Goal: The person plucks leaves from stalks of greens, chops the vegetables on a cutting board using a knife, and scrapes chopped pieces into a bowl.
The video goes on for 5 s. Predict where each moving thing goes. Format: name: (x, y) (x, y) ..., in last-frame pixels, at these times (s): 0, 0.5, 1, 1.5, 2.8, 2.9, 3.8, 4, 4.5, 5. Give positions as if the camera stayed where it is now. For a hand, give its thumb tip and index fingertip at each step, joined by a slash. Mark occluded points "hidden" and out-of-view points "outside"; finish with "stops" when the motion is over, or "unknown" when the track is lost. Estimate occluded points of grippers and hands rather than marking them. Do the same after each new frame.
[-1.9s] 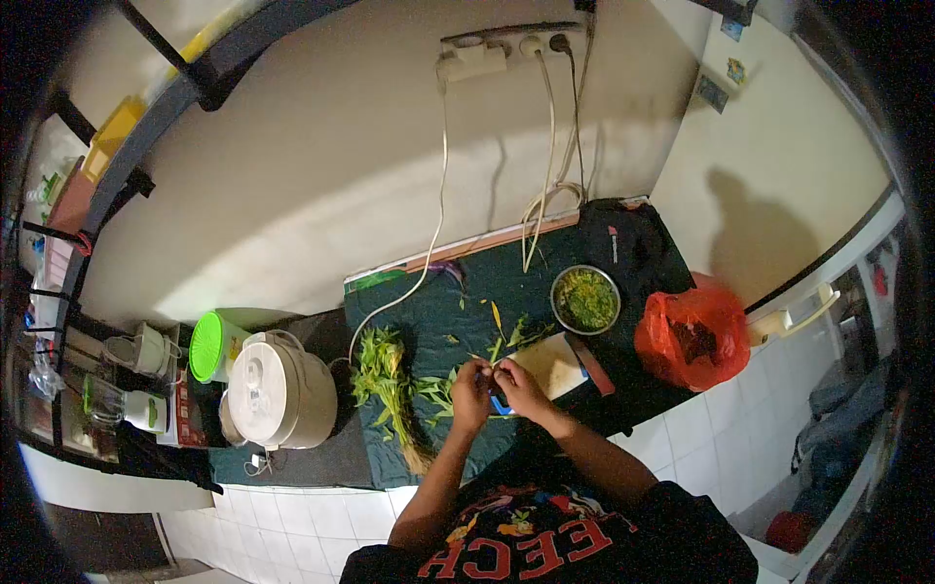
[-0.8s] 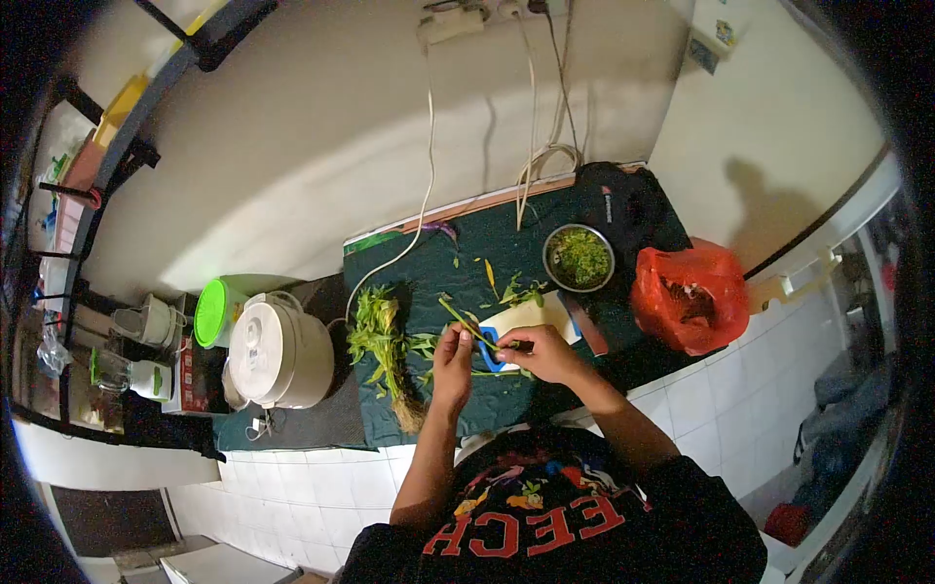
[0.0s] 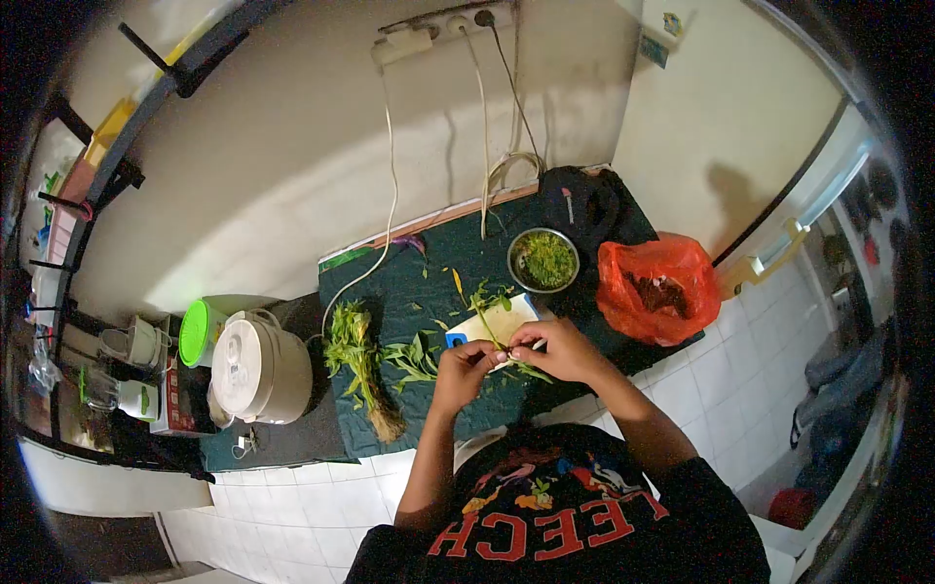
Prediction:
thin green stalk: (495, 340) (465, 343) (455, 339) (438, 340) (472, 366) (466, 365) (454, 357) (452, 360) (428, 368) (423, 372)
left hand: (503, 356)/(501, 356) (481, 356)/(477, 357) (473, 353)/(470, 359) (457, 349)/(456, 349) (473, 372)/(468, 370) (468, 369)/(464, 370) (464, 361)/(459, 363) (469, 369)/(462, 371) (446, 388)/(445, 389) (440, 403)/(437, 399)
right hand: (517, 352)/(517, 346) (493, 357)/(492, 349) (520, 302)/(517, 296) (485, 287)/(485, 277) (487, 363)/(491, 361) (484, 355)/(488, 354) (484, 364)/(482, 354) (483, 377)/(484, 370) (488, 308)/(489, 305) (460, 342)/(447, 325)

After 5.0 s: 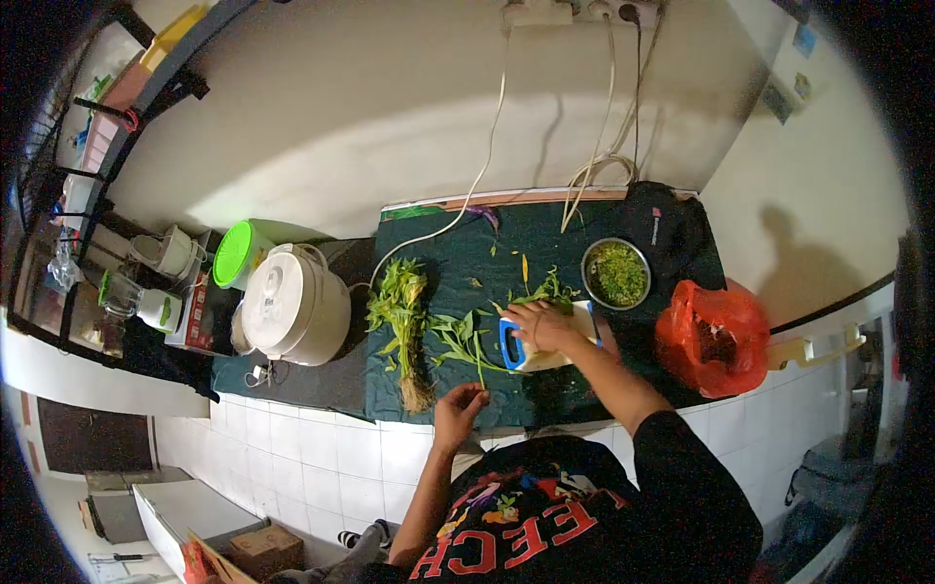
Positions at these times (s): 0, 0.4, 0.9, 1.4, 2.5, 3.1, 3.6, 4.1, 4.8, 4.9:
thin green stalk: (478, 364) (493, 345) (486, 348) (556, 342) (546, 323) (504, 298) (511, 300) stops
long green stalk: (457, 343) (457, 343) (457, 343) (457, 343) (470, 340) (499, 336) (538, 340) (533, 355) (508, 358) (509, 356)
pile of plucked green leaves: (546, 296) (556, 274) (561, 282) stops
left hand: (484, 396)/(481, 390) (493, 379)/(492, 375) (487, 381)/(486, 378) (541, 368)/(540, 362) (494, 372)/(497, 364) (491, 343)/(487, 336) (526, 350)/(525, 340) (530, 356)/(523, 352) (507, 354)/(499, 348) (507, 353)/(499, 348)
right hand: (515, 334)/(506, 313) (543, 296)/(538, 280) (524, 323)/(524, 301) (565, 349)/(576, 320) (568, 330)/(562, 315) (521, 301)/(520, 294) (532, 355)/(533, 346) (535, 364)/(537, 357) (564, 280)/(561, 269) (554, 304)/(550, 291)

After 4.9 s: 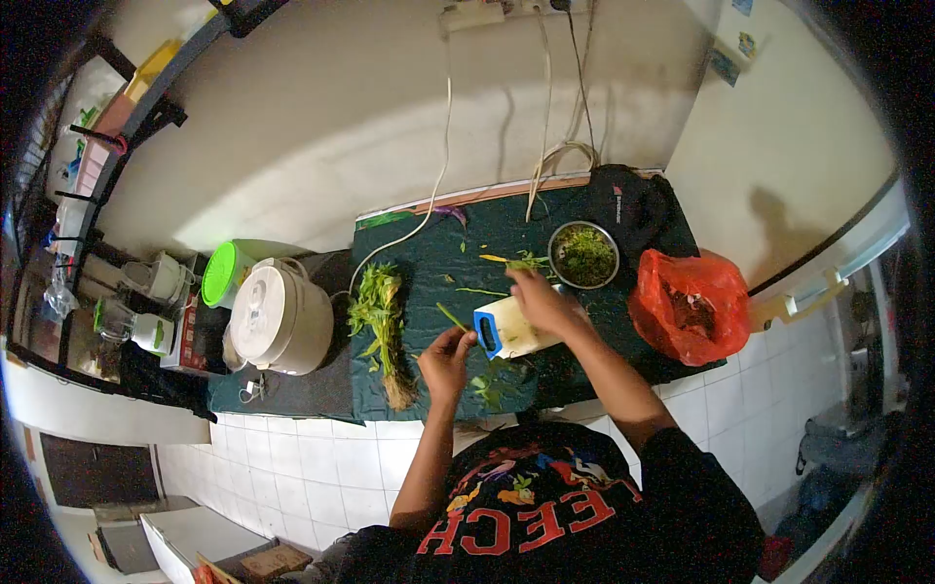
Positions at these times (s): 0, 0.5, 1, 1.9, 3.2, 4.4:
long green stalk: (466, 330) (482, 333) (462, 344) (483, 338) (438, 348) (407, 335)
left hand: (473, 334)/(466, 330) (488, 336)/(479, 334) (466, 344)/(463, 339) (495, 357)/(484, 348) (452, 356)/(454, 350) (431, 355)/(430, 333)
right hand: (518, 286)/(514, 274) (502, 352)/(503, 346) (525, 287)/(524, 280) (503, 360)/(504, 353) (474, 372)/(477, 364) (522, 302)/(524, 292)

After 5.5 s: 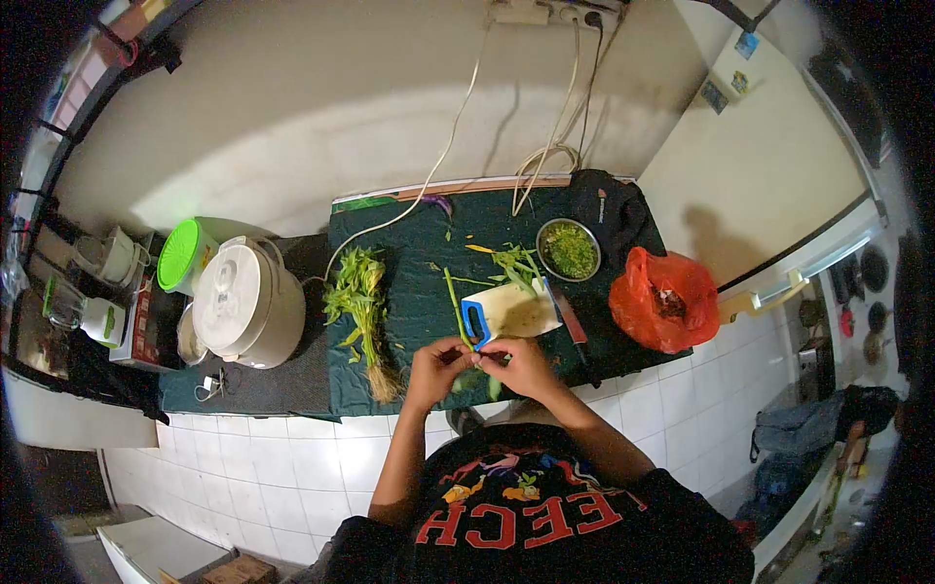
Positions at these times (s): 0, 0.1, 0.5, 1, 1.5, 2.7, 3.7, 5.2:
long green stalk: (463, 326) (467, 326) (447, 333) (433, 335) (455, 334) (428, 338) (426, 340) (437, 325)
left hand: (475, 361)/(472, 351) (474, 358)/(471, 345) (453, 351)/(450, 341) (449, 349)/(450, 342) (464, 359)/(457, 344) (441, 359)/(436, 344) (447, 353)/(444, 341) (452, 357)/(446, 347)
right hand: (478, 362)/(482, 353) (478, 365)/(481, 357) (512, 305)/(513, 299) (479, 349)/(470, 339) (474, 370)/(476, 365) (465, 373)/(462, 364) (478, 367)/(469, 369) (538, 224)/(536, 222)

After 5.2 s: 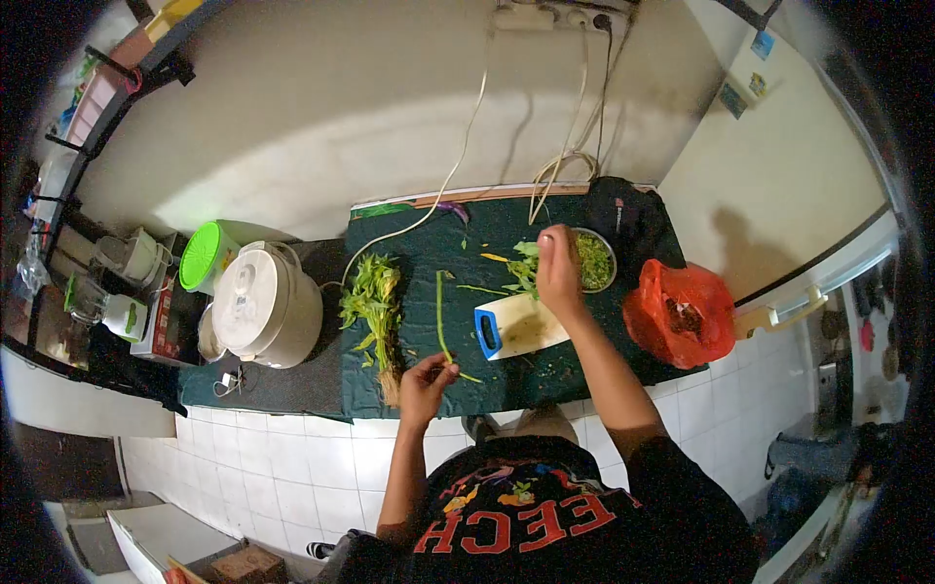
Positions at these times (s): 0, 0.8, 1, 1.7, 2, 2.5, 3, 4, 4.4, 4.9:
long green stalk: (443, 336) (505, 334) (511, 327) (518, 337) (518, 337) (513, 342) (527, 333) (518, 331) (530, 326) (537, 315)
kitchen knife with black handle: hidden (586, 344) (573, 344) (538, 348) (534, 343) (528, 341) (556, 336) (533, 344) (555, 334) (586, 371)
left hand: (456, 368)/(451, 357) (499, 351)/(496, 344) (502, 347)/(500, 342) (500, 364)/(497, 357) (500, 368)/(499, 359) (495, 371)/(498, 361) (511, 356)/(511, 347) (507, 346)/(513, 339) (516, 338)/(519, 330) (489, 293)/(493, 284)
right hand: (543, 238)/(542, 235) (590, 378)/(600, 370) (575, 399)/(586, 390) (547, 398)/(559, 387) (544, 389)/(553, 382) (538, 386)/(546, 382) (565, 386)/(577, 378) (548, 392)/(559, 381) (571, 386)/(581, 380) (601, 413)/(610, 410)

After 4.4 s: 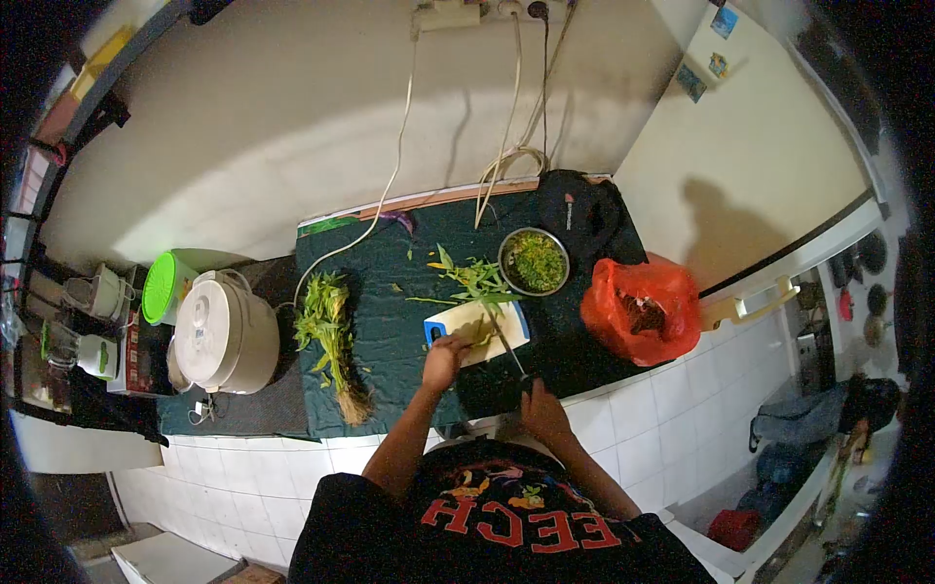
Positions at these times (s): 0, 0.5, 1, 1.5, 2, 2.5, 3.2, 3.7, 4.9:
thin green stalk: (430, 301) (444, 300) (448, 296) (458, 329) (455, 334) hidden hidden hidden hidden
kitchen knife with black handle: (505, 343) (542, 376) (525, 371) (491, 364) (478, 356) (515, 347) (558, 353) (556, 355) (550, 328)
left hand: (466, 350)/(469, 342) (435, 306)/(439, 295) (439, 304)/(438, 302) (443, 342)/(440, 337) (441, 350)/(444, 344) (478, 347)/(472, 331) (455, 321)/(461, 307) (470, 315)/(473, 308) (464, 253)/(461, 249)
right hand: (524, 396)/(535, 388) (558, 420)/(569, 416) (550, 417)/(561, 409) (520, 408)/(530, 397) (490, 392)/(500, 384) (527, 395)/(539, 388) (566, 409)/(576, 407) (573, 407)/(586, 403) (567, 374)/(577, 355)

